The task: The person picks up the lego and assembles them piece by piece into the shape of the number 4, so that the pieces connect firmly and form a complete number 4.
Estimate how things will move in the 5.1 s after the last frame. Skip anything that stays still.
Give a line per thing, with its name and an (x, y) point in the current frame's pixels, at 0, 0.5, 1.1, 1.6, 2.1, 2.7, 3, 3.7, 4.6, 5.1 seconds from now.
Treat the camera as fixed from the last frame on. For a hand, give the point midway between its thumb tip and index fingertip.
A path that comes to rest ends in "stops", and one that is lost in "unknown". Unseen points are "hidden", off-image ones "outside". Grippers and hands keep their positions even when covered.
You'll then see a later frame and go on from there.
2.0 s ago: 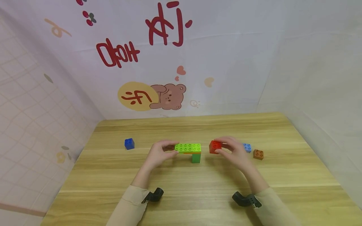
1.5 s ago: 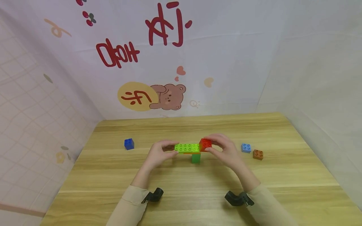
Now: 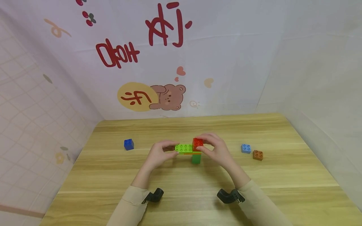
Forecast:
left hand: (179, 149) (179, 149) (179, 149) (179, 149) (179, 149) (178, 149) (175, 149) (164, 147) (131, 138) (126, 140)

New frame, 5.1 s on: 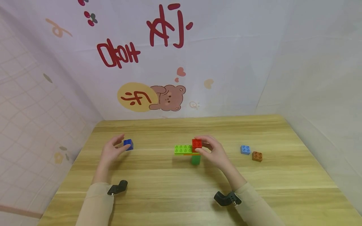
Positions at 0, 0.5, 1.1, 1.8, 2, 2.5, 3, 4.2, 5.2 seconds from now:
dark blue lego brick: (128, 144) (128, 145) (129, 146) (139, 149) (144, 149) (158, 145) (168, 143) (177, 144) (179, 144)
left hand: (126, 140) (127, 142) (128, 144) (139, 148) (145, 147) (159, 144) (169, 142) (179, 143) (181, 144)

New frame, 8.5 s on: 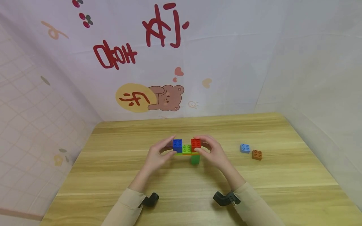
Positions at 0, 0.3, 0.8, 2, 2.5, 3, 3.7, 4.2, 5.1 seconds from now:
brown lego brick: (257, 155) (257, 155) (257, 155) (257, 155) (257, 155) (257, 155) (257, 154) (257, 155) (242, 151)
right hand: (195, 145) (195, 144) (200, 145) (244, 151) (255, 152) (258, 153) (259, 155) (259, 155) (243, 152)

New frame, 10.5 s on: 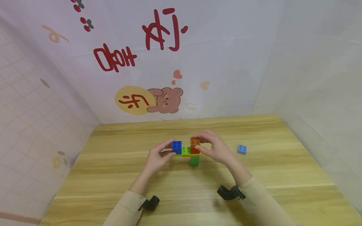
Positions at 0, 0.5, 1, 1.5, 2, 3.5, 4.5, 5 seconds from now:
light blue lego brick: (242, 149) (242, 149) (242, 149) (242, 149) (242, 149) (242, 150) (229, 140) (220, 134)
right hand: (194, 143) (195, 142) (205, 146) (228, 150) (240, 149) (243, 150) (230, 142) (220, 135)

